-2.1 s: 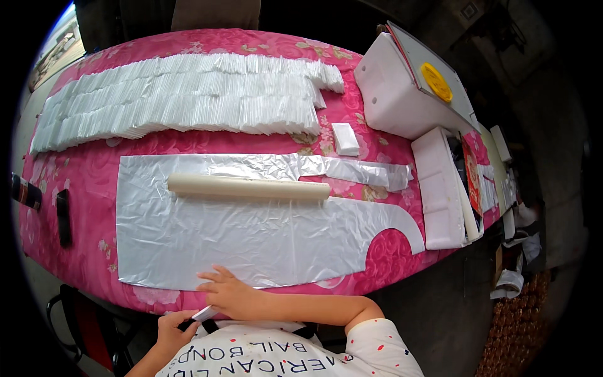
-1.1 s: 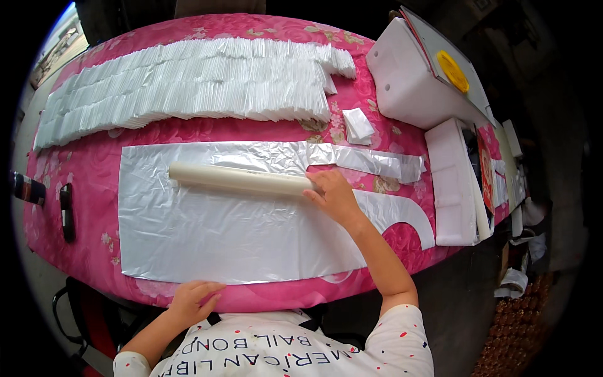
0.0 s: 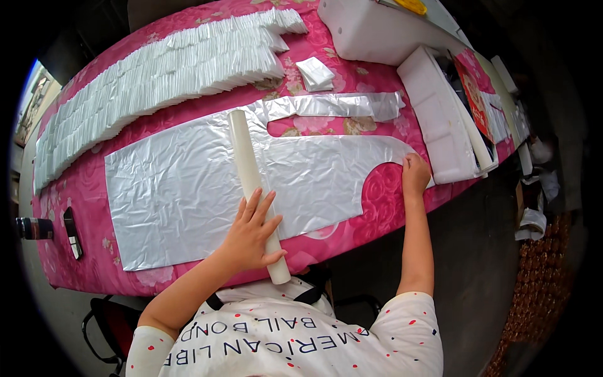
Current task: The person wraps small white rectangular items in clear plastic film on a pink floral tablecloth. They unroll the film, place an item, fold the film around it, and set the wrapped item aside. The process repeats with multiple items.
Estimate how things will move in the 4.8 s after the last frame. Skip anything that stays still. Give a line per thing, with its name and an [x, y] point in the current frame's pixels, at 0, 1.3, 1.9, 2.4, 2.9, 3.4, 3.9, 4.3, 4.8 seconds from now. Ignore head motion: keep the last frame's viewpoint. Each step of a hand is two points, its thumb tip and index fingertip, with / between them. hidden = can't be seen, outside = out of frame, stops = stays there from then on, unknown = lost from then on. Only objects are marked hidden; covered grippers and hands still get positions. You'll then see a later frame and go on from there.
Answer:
cream plastic pipe: [255, 196] [262, 198] [260, 199] [257, 196] [257, 196] [257, 196] [257, 201] [268, 200] [176, 214]
white plastic apron: [273, 177] [216, 181] [216, 181] [227, 171] [218, 174] [214, 180] [195, 184] [205, 184] [177, 194]
left hand: [283, 252]/[277, 220] [200, 207]/[201, 189] [259, 208]/[252, 179] [258, 209]/[251, 181] [259, 210]/[251, 181] [264, 206]/[257, 178] [222, 152]/[226, 135] [218, 125]/[239, 130] [127, 218]/[144, 209]
right hand: [405, 160]/[409, 155] [279, 269]/[298, 260] [269, 212]/[282, 211] [310, 85]/[300, 81] [364, 27]/[343, 14] [133, 230]/[130, 211] [260, 220]/[252, 201] [277, 221]/[268, 195] [180, 262]/[164, 242]

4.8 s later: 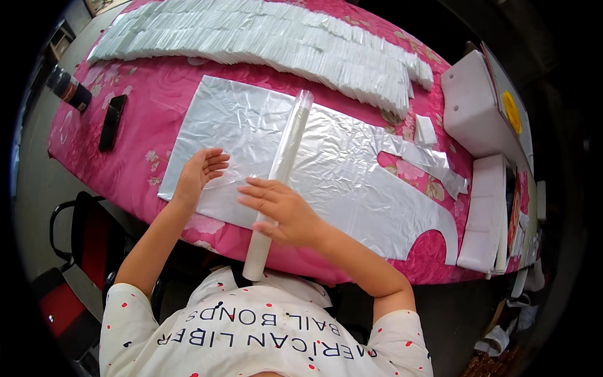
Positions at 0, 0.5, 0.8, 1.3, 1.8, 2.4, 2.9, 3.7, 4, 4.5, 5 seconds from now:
cream plastic pipe: [277, 181] [214, 159] [198, 152] [233, 157] [267, 206] [258, 231] [266, 247] [311, 208] [311, 208] [325, 209] [338, 231]
white plastic apron: [273, 160] [223, 145] [207, 139] [242, 138] [277, 193] [274, 215] [343, 199] [327, 190] [328, 191] [318, 185] [310, 200]
left hand: [201, 149]/[221, 151] [198, 230]/[177, 201] [191, 230]/[165, 198] [198, 226]/[229, 220] [241, 243]/[251, 241] [219, 257]/[243, 267] [216, 289]/[228, 274] [295, 259]/[315, 237] [290, 273]/[309, 236] [300, 281]/[312, 244] [291, 272]/[314, 251]
right hand: [252, 228]/[240, 199] [197, 170]/[189, 146] [185, 152]/[201, 115] [213, 137]/[227, 127] [274, 168]/[282, 166] [321, 174]/[320, 175] [401, 165]/[400, 169] [359, 150]/[362, 155] [365, 150]/[364, 152] [332, 226]/[333, 202] [351, 241]/[347, 219]

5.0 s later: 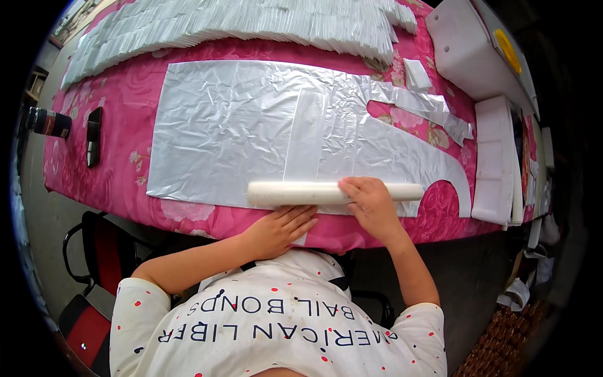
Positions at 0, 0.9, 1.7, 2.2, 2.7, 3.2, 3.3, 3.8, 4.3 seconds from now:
cream plastic pipe: [336, 193] [304, 104] stops
white plastic apron: [303, 165] [297, 185] [303, 207] [306, 166] [304, 153] [306, 163] [305, 186] [303, 167] [302, 164]
left hand: [295, 245]/[315, 219] [284, 248]/[301, 233] [287, 203]/[296, 180] [309, 204]/[305, 163] [302, 192]/[300, 157] [287, 180]/[300, 161] [285, 201]/[301, 181] [289, 187]/[283, 158] [291, 175]/[276, 135]
right hand: [352, 202]/[344, 180] [321, 167]/[301, 148] [316, 196]/[308, 183] [311, 165]/[315, 178] [313, 178]/[306, 154] [323, 167]/[305, 153] [322, 183]/[306, 173] [314, 175]/[315, 179] [311, 171]/[315, 181]

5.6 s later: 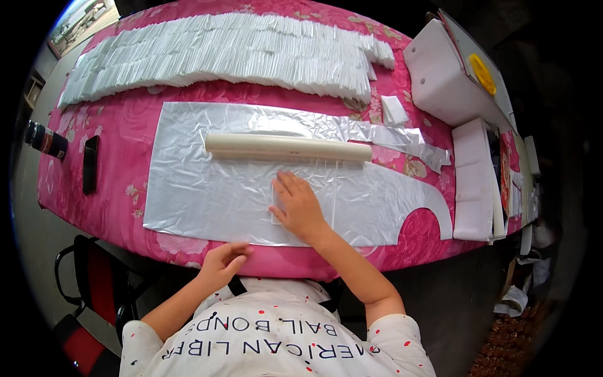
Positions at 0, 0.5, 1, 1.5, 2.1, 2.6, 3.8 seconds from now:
cream plastic pipe: [288, 148] [288, 148] [288, 148] [288, 148] [275, 193] [326, 197] [329, 196]
white plastic apron: [282, 202] [200, 266] [345, 140] [392, 111] stops
white plastic apron: [306, 172] [306, 172] [306, 172] [306, 172] [306, 172] [330, 189] [298, 201]
left hand: [241, 258]/[247, 244] [208, 271]/[212, 271] [234, 259]/[234, 243] [235, 256]/[238, 241] [284, 236]/[280, 197] [327, 241]/[339, 203] [282, 230]/[281, 221]
right hand: [273, 207]/[277, 181] [199, 276]/[188, 247] [358, 145]/[360, 141] [394, 113]/[404, 106] [308, 242]/[308, 216] [426, 206]/[432, 196] [278, 278]/[274, 243]

